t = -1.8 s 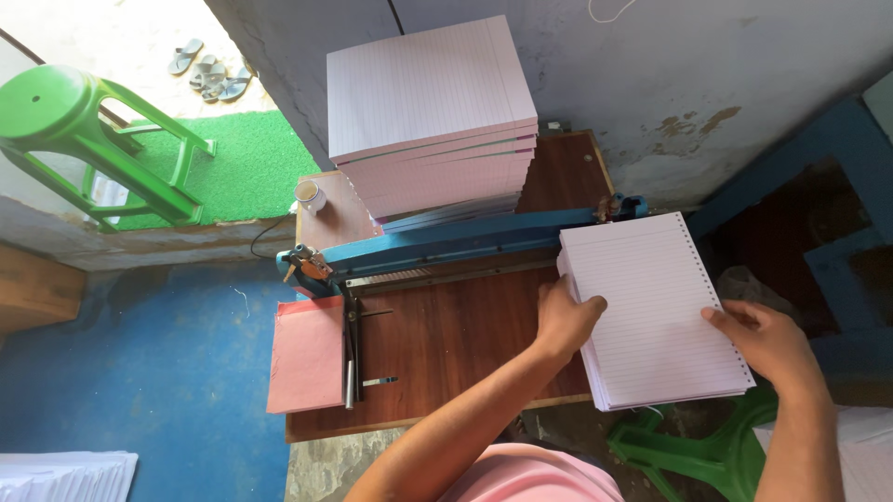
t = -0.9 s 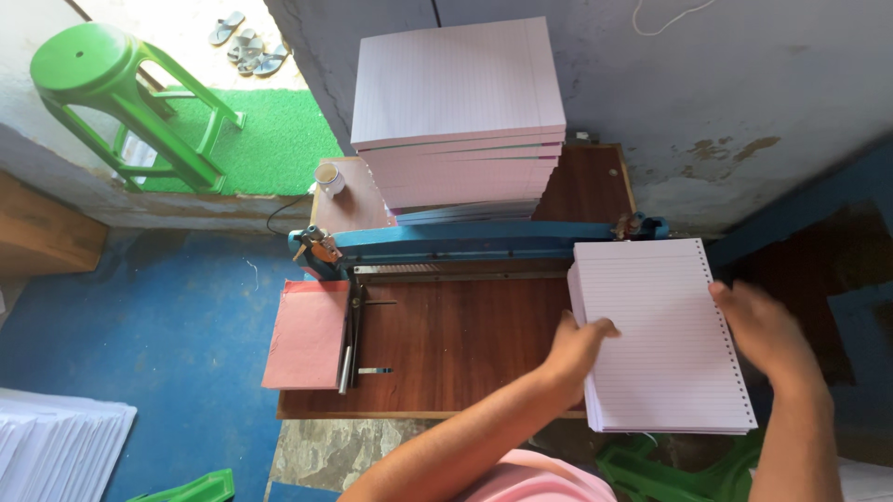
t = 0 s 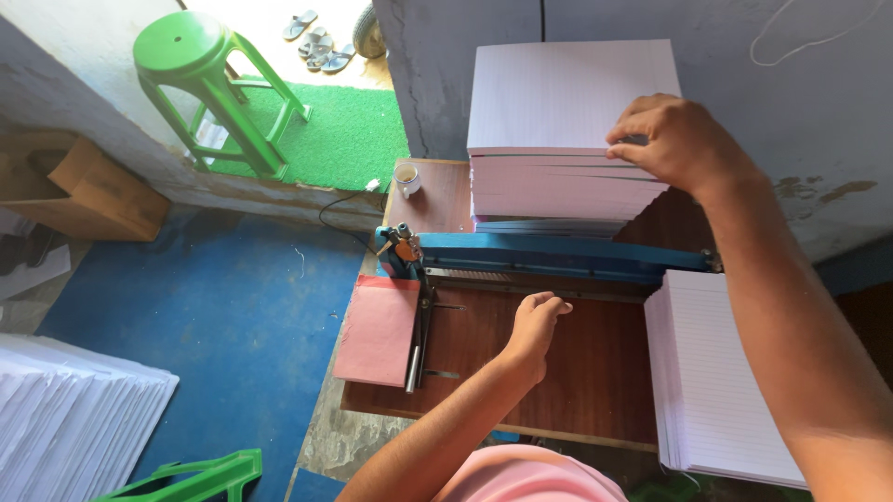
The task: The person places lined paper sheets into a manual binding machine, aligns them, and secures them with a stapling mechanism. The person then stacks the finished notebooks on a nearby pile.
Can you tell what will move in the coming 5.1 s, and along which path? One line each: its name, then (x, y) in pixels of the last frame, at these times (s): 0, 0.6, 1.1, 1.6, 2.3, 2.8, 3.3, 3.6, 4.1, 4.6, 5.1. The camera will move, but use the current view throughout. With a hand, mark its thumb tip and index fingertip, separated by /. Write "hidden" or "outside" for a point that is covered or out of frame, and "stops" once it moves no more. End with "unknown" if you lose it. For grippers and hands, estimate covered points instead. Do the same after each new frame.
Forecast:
bundle of lined paper sheets: (573, 95) (565, 71) (569, 73) (557, 92) (561, 98) (561, 134) (539, 211) (509, 287) (501, 336) (499, 319) (499, 317)
left hand: (566, 307)/(552, 294) (557, 291)/(546, 284) (560, 297)/(556, 293) (549, 263)/(554, 264) (539, 140)/(549, 153) (510, 170)/(517, 182) (462, 253)/(469, 243) (451, 314)/(460, 309) (455, 362)/(465, 364) (457, 338)/(463, 337) (455, 333)/(461, 331)
right hand: (609, 150)/(609, 139) (614, 133)/(618, 125) (619, 130)/(621, 122) (589, 149)/(597, 151) (690, 149)/(674, 166) (659, 176)/(646, 180) (615, 277)/(600, 268) (580, 333)/(567, 325) (564, 365)/(553, 369) (558, 341)/(552, 346) (562, 333)/(554, 344)

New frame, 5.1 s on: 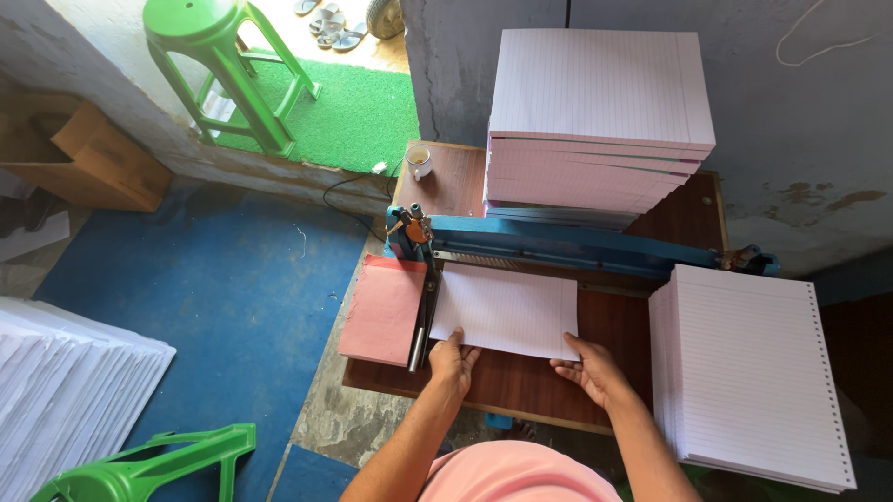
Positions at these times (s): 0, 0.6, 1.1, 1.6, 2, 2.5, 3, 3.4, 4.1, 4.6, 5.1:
bundle of lined paper sheets: (505, 311) (502, 306) (507, 309) (510, 310) (512, 310) (512, 310) (511, 311) (510, 309) (513, 319) (523, 303) (555, 261)
left hand: (458, 324)/(463, 322) (449, 325)/(454, 327) (454, 332)/(461, 333) (457, 330)/(465, 331) (459, 330)/(465, 331) (458, 332)/(465, 332) (458, 332)/(465, 332) (457, 331)/(463, 331) (507, 367)/(520, 343) (516, 310)/(524, 297) (506, 259)/(510, 252)
right hand: (565, 331)/(556, 341) (567, 331)/(555, 338) (573, 336)/(566, 341) (576, 333)/(570, 340) (576, 334)/(569, 341) (577, 335)/(569, 341) (577, 334)/(567, 342) (566, 336)/(562, 340) (581, 358)/(576, 360) (605, 324)/(586, 324) (594, 293)/(591, 290)

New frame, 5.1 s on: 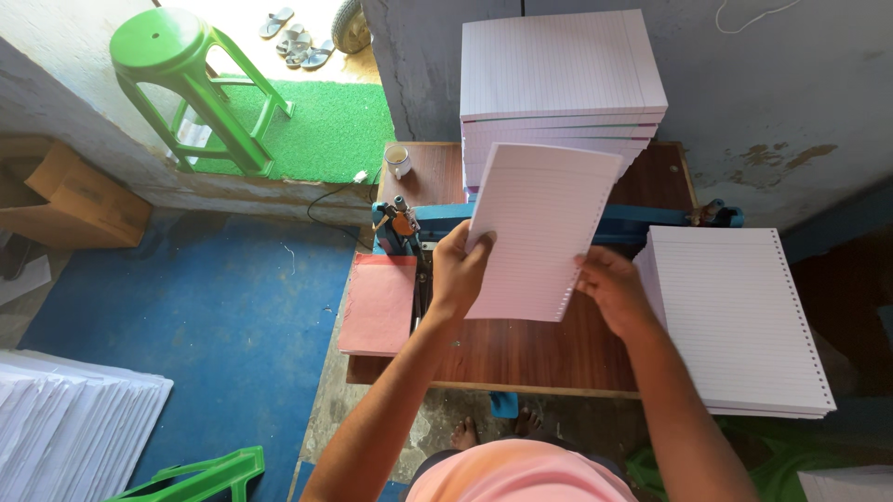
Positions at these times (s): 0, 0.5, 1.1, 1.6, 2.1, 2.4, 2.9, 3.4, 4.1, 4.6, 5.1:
bundle of lined paper sheets: (537, 231) (604, 272) (738, 324) (738, 325) (736, 320) (736, 320) (737, 318) (735, 318) (714, 295) stops
left hand: (491, 233)/(493, 226) (552, 265)/(553, 264) (659, 301)/(654, 303) (656, 306)/(648, 305) (661, 308)/(643, 318) (678, 325)/(653, 309) (695, 331)/(650, 310) (698, 328)/(638, 307) (609, 281)/(571, 269) (554, 266)/(535, 257) (540, 262)/(528, 256)
right hand: (578, 259)/(574, 257) (659, 278)/(659, 270) (782, 327)/(789, 321) (778, 335)/(791, 327) (774, 333)/(787, 333) (789, 300)/(793, 312) (778, 299)/(771, 302) (780, 294)/(753, 307) (717, 182)/(733, 171) (595, 117)/(596, 100) (596, 109)/(593, 103)

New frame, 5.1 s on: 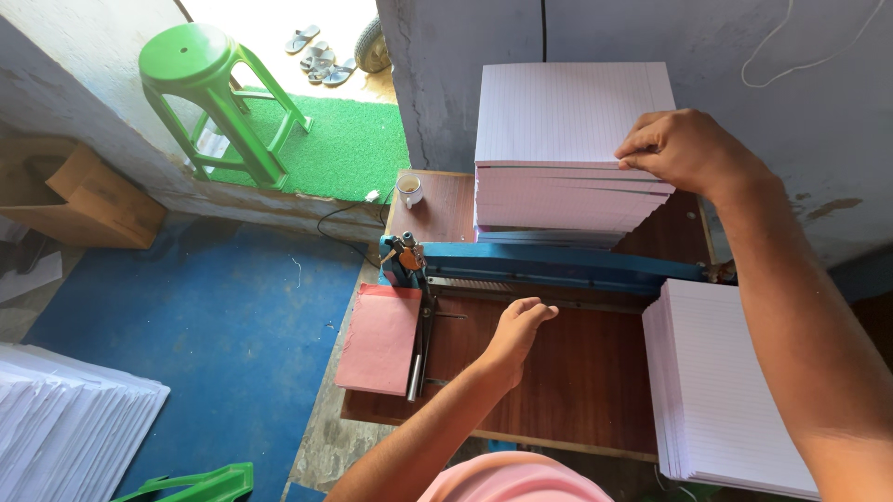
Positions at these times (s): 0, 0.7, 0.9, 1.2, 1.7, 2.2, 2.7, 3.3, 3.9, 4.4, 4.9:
bundle of lined paper sheets: (576, 113) (579, 112) (577, 113) (572, 126) (569, 133) (562, 164) (548, 203) (505, 323) (501, 345) (494, 330) (491, 329)
left hand: (553, 311)/(540, 301) (552, 306)/(548, 304) (549, 299)/(554, 299) (547, 234)/(556, 240) (542, 169)/(551, 184) (527, 206)/(537, 220) (461, 237)/(469, 242) (440, 355)/(447, 354) (444, 368)/(453, 372) (441, 343)/(448, 343) (441, 349)/(448, 350)
right hand: (619, 162)/(617, 155) (629, 158)/(634, 158) (630, 153)/(631, 160) (610, 176)/(612, 184) (682, 179)/(679, 197) (643, 197)/(633, 203) (620, 254)/(607, 253) (567, 369)/(555, 367) (559, 374)/(551, 380) (563, 363)/(559, 366) (561, 362)/(554, 366)

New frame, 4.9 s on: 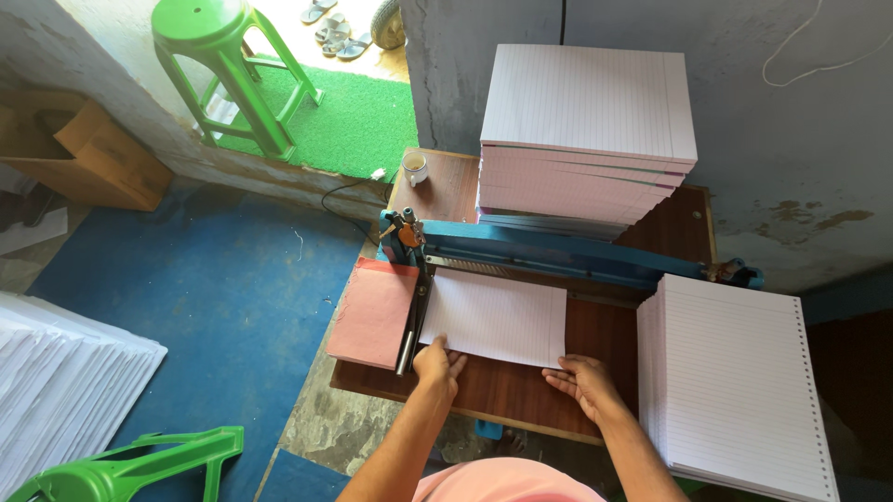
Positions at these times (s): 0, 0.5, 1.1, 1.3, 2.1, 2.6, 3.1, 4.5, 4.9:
left hand: (443, 332)/(449, 334) (446, 340)/(452, 341) (451, 344)/(458, 345) (452, 346)/(460, 346) (457, 346)/(465, 348) (457, 343)/(466, 345) (457, 343)/(465, 346) (451, 343)/(458, 344) (449, 343)/(457, 343)
right hand: (561, 354)/(554, 358) (559, 347)/(561, 341) (568, 340)/(565, 337) (571, 341)/(568, 340) (576, 347)/(571, 349) (575, 344)/(571, 346) (573, 344)/(572, 347) (568, 341)/(565, 346) (561, 347)/(559, 351)

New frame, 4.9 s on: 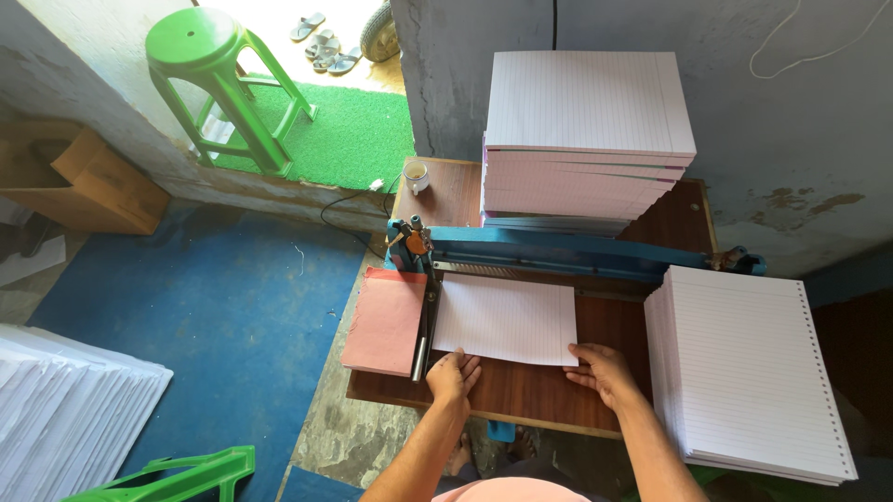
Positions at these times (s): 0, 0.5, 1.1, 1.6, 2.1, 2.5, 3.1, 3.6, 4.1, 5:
bundle of lined paper sheets: (505, 319) (507, 327) (511, 319) (565, 300) (586, 299) (683, 337) (742, 372) (742, 376) (739, 378) (735, 372)
left hand: (458, 346)/(465, 346) (482, 382)/(473, 374) (507, 342)/(512, 328) (516, 304)/(525, 287) (543, 294)/(546, 291) (626, 320)/(625, 321) (678, 347)/(670, 353) (670, 353)/(652, 361) (681, 357)/(646, 345) (691, 354)/(666, 348)
right hand: (568, 343)/(566, 347) (571, 362)/(569, 363) (591, 348)/(585, 351) (582, 323)/(586, 302) (650, 315)/(647, 309) (751, 345)/(749, 336) (802, 380)/(815, 369) (798, 382)/(811, 372) (817, 363)/(821, 368) (812, 327)/(807, 333)

